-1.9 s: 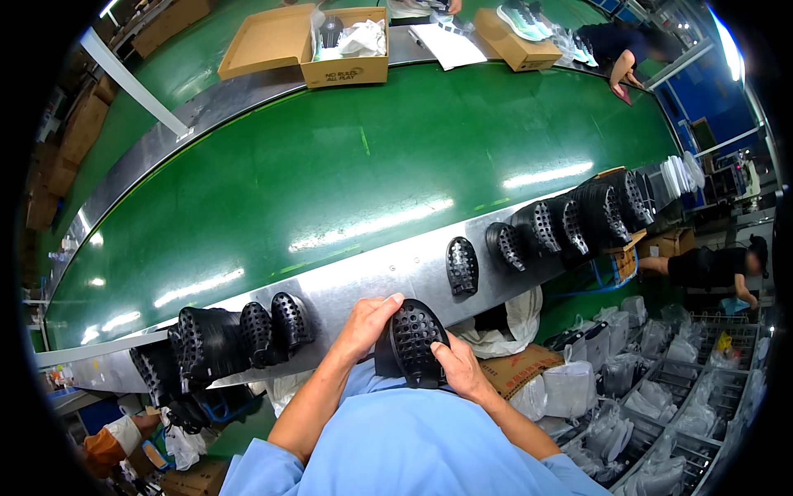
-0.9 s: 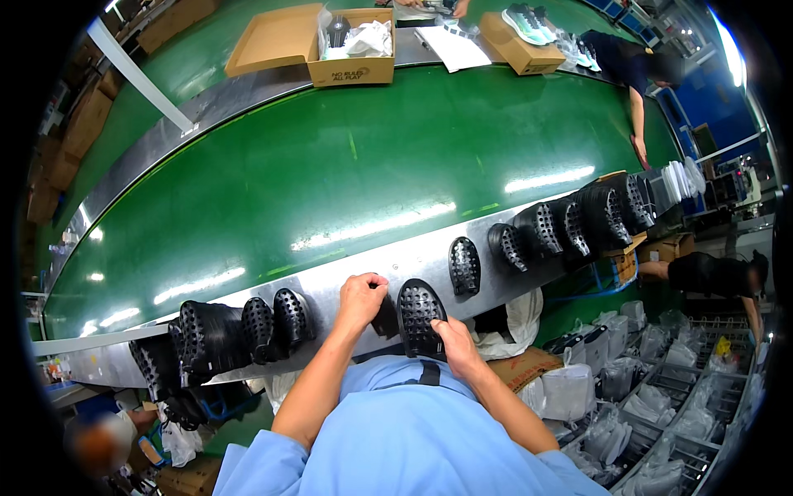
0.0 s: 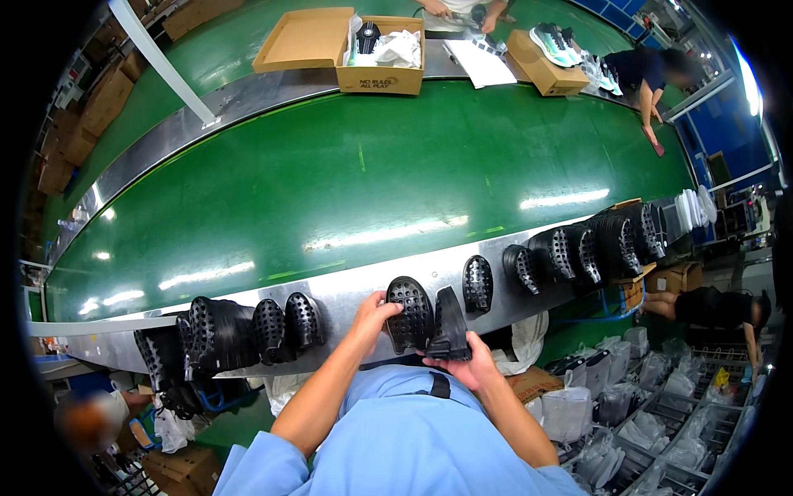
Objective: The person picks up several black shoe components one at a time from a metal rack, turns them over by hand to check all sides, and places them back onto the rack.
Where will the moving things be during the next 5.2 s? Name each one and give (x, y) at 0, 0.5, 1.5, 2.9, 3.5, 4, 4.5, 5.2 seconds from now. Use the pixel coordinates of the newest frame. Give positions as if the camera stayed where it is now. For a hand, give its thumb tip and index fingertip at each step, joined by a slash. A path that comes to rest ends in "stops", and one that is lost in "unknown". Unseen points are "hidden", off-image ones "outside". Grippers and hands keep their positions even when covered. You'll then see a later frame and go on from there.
stack of black perforated shoe inserts: (450, 325) (477, 343) (471, 346) (441, 309) (427, 320) (420, 328) (417, 340) (396, 319)
small stack of black perforated shoe inserts: (409, 314) (414, 349) (404, 348) (395, 346) (402, 324) hidden hidden hidden
left hand: (399, 303)/(399, 296) (390, 319)/(411, 315) (375, 323)/(394, 310) (365, 323)/(380, 310) (389, 300)/(387, 293) (409, 316)/(414, 293) (402, 319)/(422, 302) (396, 293)/(392, 291)
right hand: (463, 330)/(433, 331) (492, 349)/(466, 347) (483, 355)/(463, 348) (449, 318)/(450, 328) (435, 331)/(441, 338) (436, 335)/(432, 347) (428, 352)/(431, 364) (476, 318)/(492, 299)

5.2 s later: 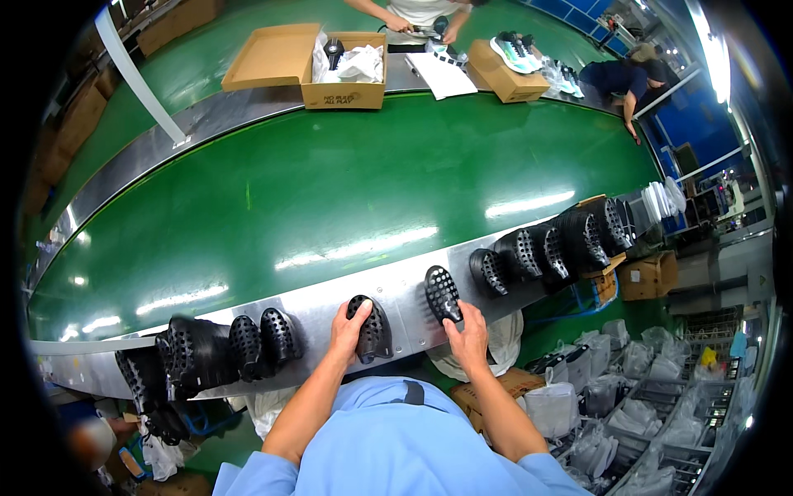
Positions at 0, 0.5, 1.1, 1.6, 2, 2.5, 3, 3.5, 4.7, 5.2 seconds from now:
stack of black perforated shoe inserts: (369, 329) (367, 339) (371, 342) (416, 318) (414, 339) (417, 354) (436, 374) (415, 387) (399, 419) (406, 429)
black perforated shoe insert: (444, 296) (556, 279) (556, 251) (557, 253) (557, 253) (557, 253) (557, 253) hidden hidden hidden
left hand: (367, 304)/(363, 302) (366, 309)/(365, 313) (361, 305)/(369, 313) (393, 291)/(393, 285) (399, 310)/(398, 307) (398, 332)/(399, 326) (418, 364)/(415, 358) (398, 380)/(387, 371) (375, 412)/(367, 396) (389, 438)/(384, 425)
right hand: (448, 322)/(462, 303) (551, 312)/(567, 298) (556, 274)/(572, 262) (416, 354)/(442, 316) (413, 370)/(437, 331) (424, 381)/(440, 341) (450, 394)/(452, 356) (435, 411)/(426, 369) (393, 426)/(382, 402) (400, 429)/(399, 419)

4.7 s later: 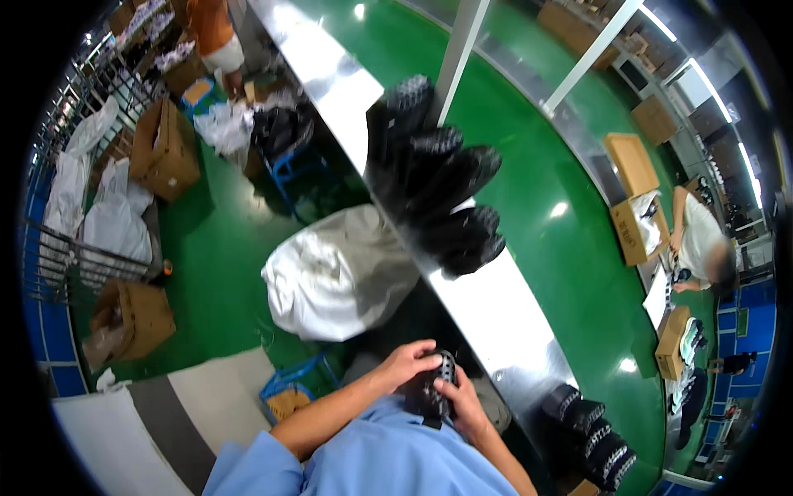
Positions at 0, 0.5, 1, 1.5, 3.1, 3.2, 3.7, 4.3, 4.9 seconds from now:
stack of black perforated shoe inserts: (432, 384) (416, 395) (402, 366) (425, 356) (498, 336) stops
black perforated shoe insert: hidden hidden hidden hidden (473, 294) (475, 299) (475, 304) (471, 301) (413, 120)
left hand: (439, 360)/(435, 347) (404, 382)/(404, 372) (396, 349)/(398, 340) (404, 329)/(402, 318) (433, 283)/(455, 309) (434, 288)/(455, 313) (433, 292)/(453, 318) (430, 289)/(450, 315) (387, 143)/(378, 121)
right hand: (436, 382)/(440, 362) (423, 389)/(417, 384) (412, 367)/(409, 365) (436, 364)/(436, 353) (510, 340)/(505, 341) stops

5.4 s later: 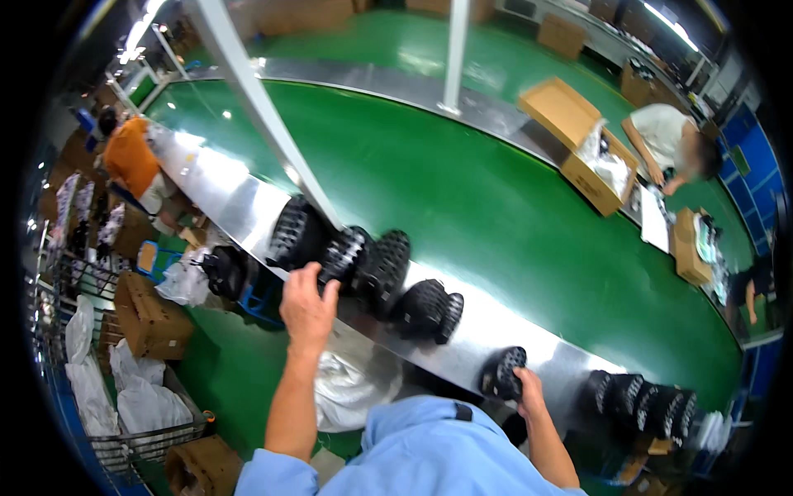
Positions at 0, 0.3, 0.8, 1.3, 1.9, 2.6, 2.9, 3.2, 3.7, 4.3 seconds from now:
stack of black perforated shoe inserts: (503, 373) (499, 379) (445, 437) (429, 435) (426, 423) (435, 419) (433, 419) (433, 417) (437, 417) (436, 401)
left hand: (334, 283)/(316, 264) (326, 323)/(316, 310) (439, 424)/(425, 413) (425, 426)/(412, 419) (406, 414)/(412, 413) (410, 468)/(404, 457) stops
right hand: (517, 369)/(512, 370) (513, 377)/(507, 376) (451, 436)/(452, 421) (445, 438)/(441, 431) (436, 428)/(437, 422) (442, 426)/(447, 417) (440, 426)/(444, 416) (442, 423)/(442, 417) (448, 420)/(443, 422) (444, 403)/(442, 407)

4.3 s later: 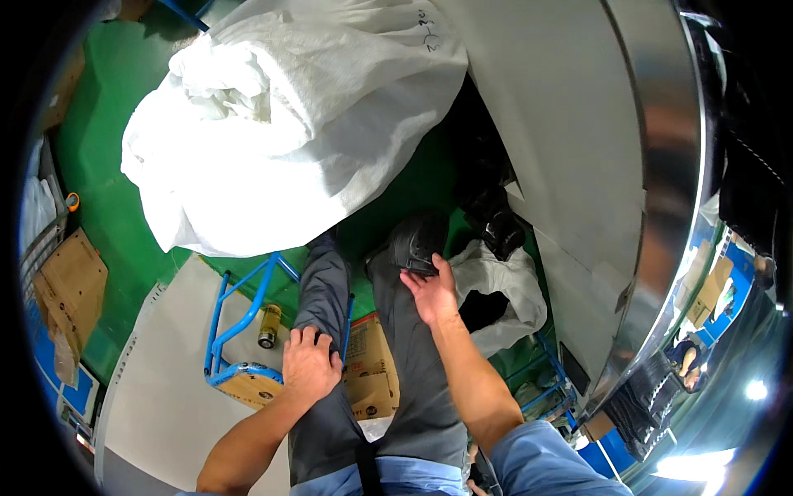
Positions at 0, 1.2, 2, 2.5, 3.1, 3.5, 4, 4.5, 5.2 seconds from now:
black perforated shoe insert: hidden hidden hidden hidden (657, 445) (657, 445) (658, 447) (659, 482) (677, 470)
left hand: (334, 356)/(327, 341) (334, 360)/(331, 335) (327, 338)/(322, 327) (310, 378)/(306, 361) unknown
right hand: (436, 256)/(422, 255) (446, 114)/(432, 107) (395, 226)/(390, 237) (459, 370)/(451, 364) (458, 393)/(449, 385) (525, 403)/(519, 399) (636, 445)/(635, 451) (635, 485)/(635, 480) (628, 481)/(644, 475)

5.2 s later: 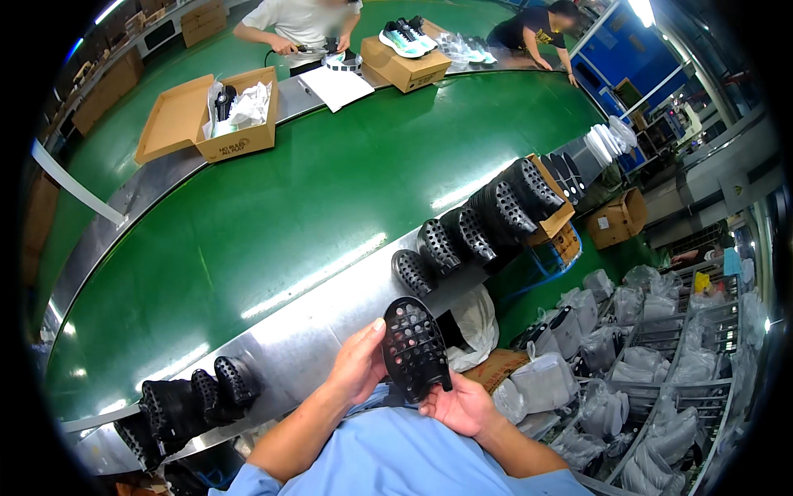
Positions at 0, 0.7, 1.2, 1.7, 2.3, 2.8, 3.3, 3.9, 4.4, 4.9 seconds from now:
black perforated shoe insert: (415, 347) (424, 339) (418, 341) (521, 243) (516, 208) (517, 208) (523, 205) hidden hidden hidden
stack of black perforated shoe inserts: (506, 211) (506, 211) (506, 211) (506, 211) (506, 211) (511, 211) (519, 208) (538, 212) (557, 214) (468, 302)
left hand: (379, 321)/(404, 318) (389, 313)/(413, 314) (384, 314)/(412, 319) (378, 327)/(398, 335) (358, 339)/(377, 345) (358, 337)/(374, 344) (363, 339)/(379, 344) (438, 319)/(444, 318) (515, 237)/(517, 236) (469, 331)/(468, 331)
right hand: (450, 365)/(422, 372) (456, 359)/(440, 370) (453, 361)/(436, 372) (535, 279)/(543, 268) (515, 234)/(546, 218) (511, 237)/(533, 222) (518, 236)/(539, 221) (534, 239)/(550, 229) (553, 244)/(564, 230) (487, 339)/(467, 324)

